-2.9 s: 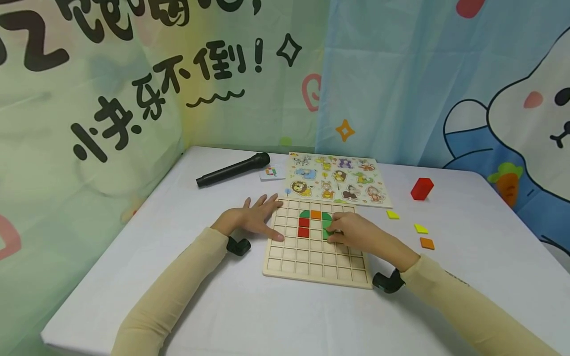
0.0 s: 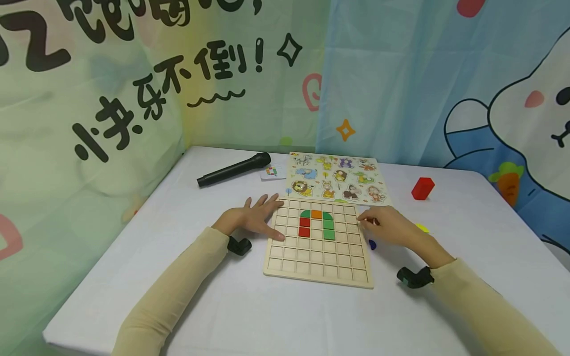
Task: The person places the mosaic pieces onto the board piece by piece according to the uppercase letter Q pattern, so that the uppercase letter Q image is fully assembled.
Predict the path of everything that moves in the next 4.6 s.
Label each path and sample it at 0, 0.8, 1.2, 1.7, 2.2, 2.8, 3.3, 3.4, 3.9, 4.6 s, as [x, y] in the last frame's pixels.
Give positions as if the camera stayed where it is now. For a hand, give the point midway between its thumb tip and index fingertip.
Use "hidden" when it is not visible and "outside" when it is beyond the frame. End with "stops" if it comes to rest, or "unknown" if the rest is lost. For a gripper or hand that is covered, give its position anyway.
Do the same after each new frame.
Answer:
yellow quarter-circle tile: hidden hidden [390, 217] [391, 220] [391, 222] [367, 222] [338, 230] [332, 233] [307, 242] [303, 241]
right hand: [364, 221] [389, 221] [390, 217] [393, 222] [393, 224] [370, 224] [342, 233] [336, 235] [315, 244] [311, 246]

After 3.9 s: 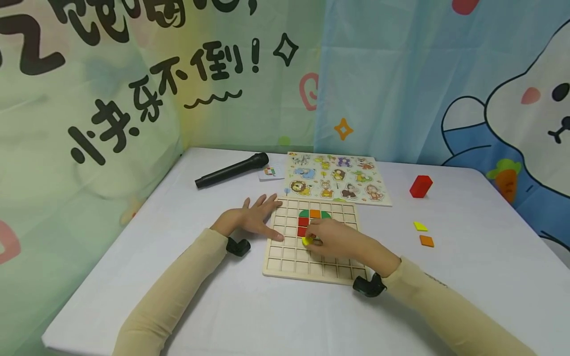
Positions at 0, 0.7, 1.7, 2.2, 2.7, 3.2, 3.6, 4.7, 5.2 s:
right hand: [314, 244] [310, 246] [312, 246] [314, 247] [324, 239] [362, 233] [404, 238] [431, 245] [425, 243]

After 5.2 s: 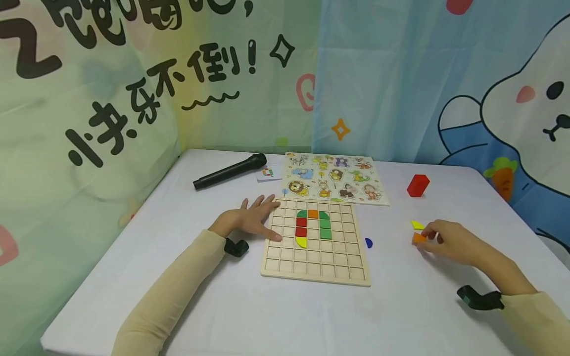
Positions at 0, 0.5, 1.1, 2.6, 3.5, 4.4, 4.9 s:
orange square tile: [419, 239] [398, 236] [365, 243] [313, 244] stops
right hand: [422, 242] [402, 240] [370, 246] [322, 247] [327, 245] [377, 232] [424, 230]

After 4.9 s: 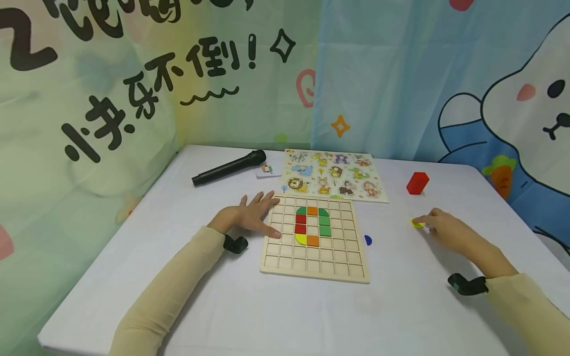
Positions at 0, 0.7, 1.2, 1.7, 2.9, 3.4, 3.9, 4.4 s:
yellow quarter-circle tile: [418, 223] [416, 224] [412, 227] [411, 227] [377, 232] [354, 236] [334, 241] [324, 241]
right hand: [423, 227] [418, 227] [414, 230] [413, 231] [378, 236] [357, 241] [337, 245] [330, 244]

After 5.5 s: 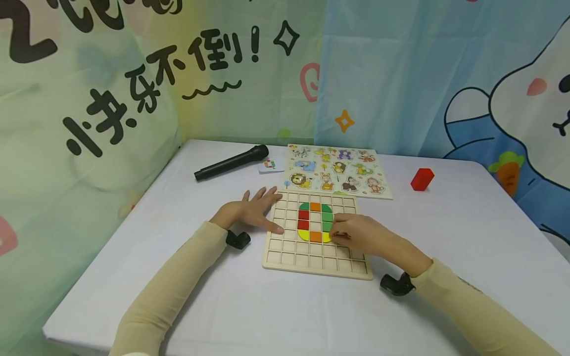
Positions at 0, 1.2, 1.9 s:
right hand: [338, 239] [377, 237] unknown

